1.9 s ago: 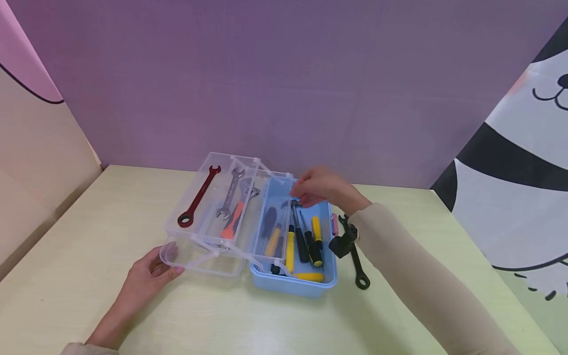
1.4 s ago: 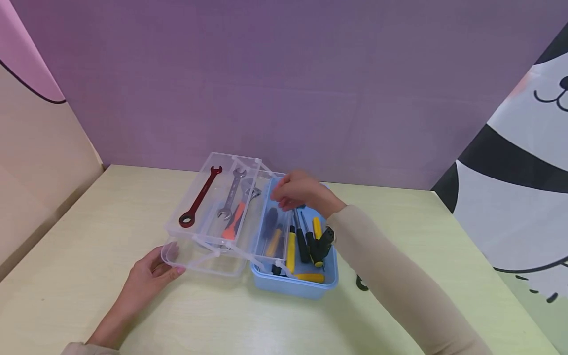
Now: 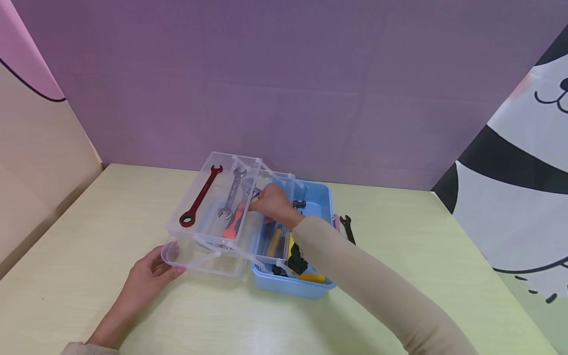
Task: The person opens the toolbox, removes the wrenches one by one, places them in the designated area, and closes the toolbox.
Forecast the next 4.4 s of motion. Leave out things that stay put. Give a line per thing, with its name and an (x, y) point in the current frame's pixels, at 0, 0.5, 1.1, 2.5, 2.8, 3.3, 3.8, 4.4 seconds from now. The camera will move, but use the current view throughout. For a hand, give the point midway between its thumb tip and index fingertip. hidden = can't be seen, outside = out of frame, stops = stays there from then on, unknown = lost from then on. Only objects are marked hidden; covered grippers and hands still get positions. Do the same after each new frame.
orange-handled adjustable wrench: (239, 215) (239, 215) (245, 216) (257, 215) (269, 214) (268, 214) (268, 213) (275, 205)
right hand: (265, 206) (266, 205) (267, 204) (270, 204) (276, 208) (278, 204) (275, 203) (282, 193)

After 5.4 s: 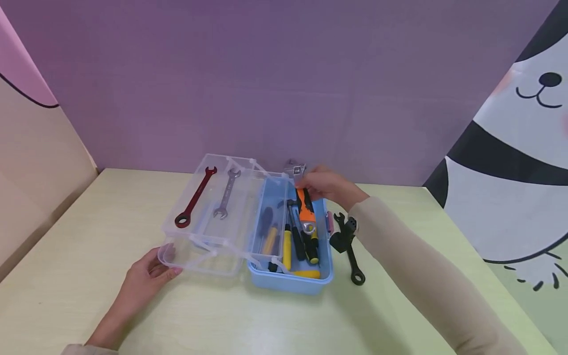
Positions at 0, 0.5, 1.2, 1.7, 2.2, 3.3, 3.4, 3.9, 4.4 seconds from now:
orange-handled adjustable wrench: (303, 196) (321, 199) (343, 208) (356, 215) (362, 226) (373, 246) stops
right hand: (306, 186) (323, 188) (345, 198) (356, 204) (363, 215) (376, 235) (375, 235) stops

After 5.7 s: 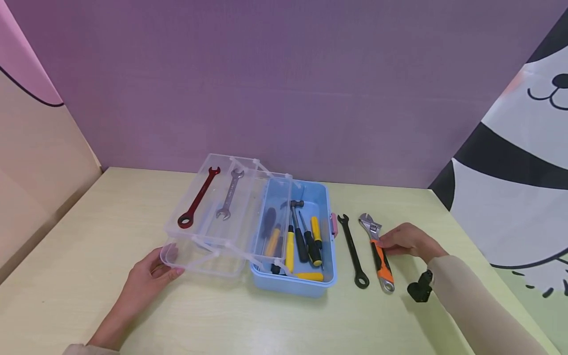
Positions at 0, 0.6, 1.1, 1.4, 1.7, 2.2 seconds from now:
right hand: (386, 242) (384, 229) (374, 209) (366, 197) (358, 191) (338, 183)

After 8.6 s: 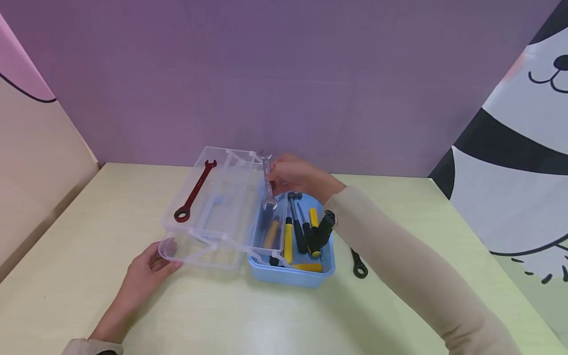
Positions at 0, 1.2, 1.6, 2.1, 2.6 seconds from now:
silver open-ended wrench: (268, 180) (322, 189) (338, 193) (354, 201) (369, 208)
right hand: (274, 179) (326, 186) (342, 189) (357, 195) (371, 204)

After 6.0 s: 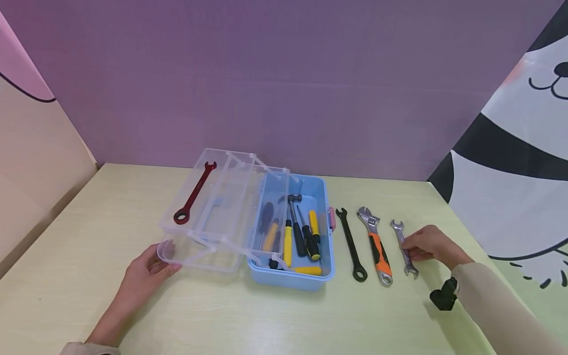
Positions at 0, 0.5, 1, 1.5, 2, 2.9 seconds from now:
right hand: (408, 244) (408, 244) (411, 234) (403, 214) (383, 201) unknown

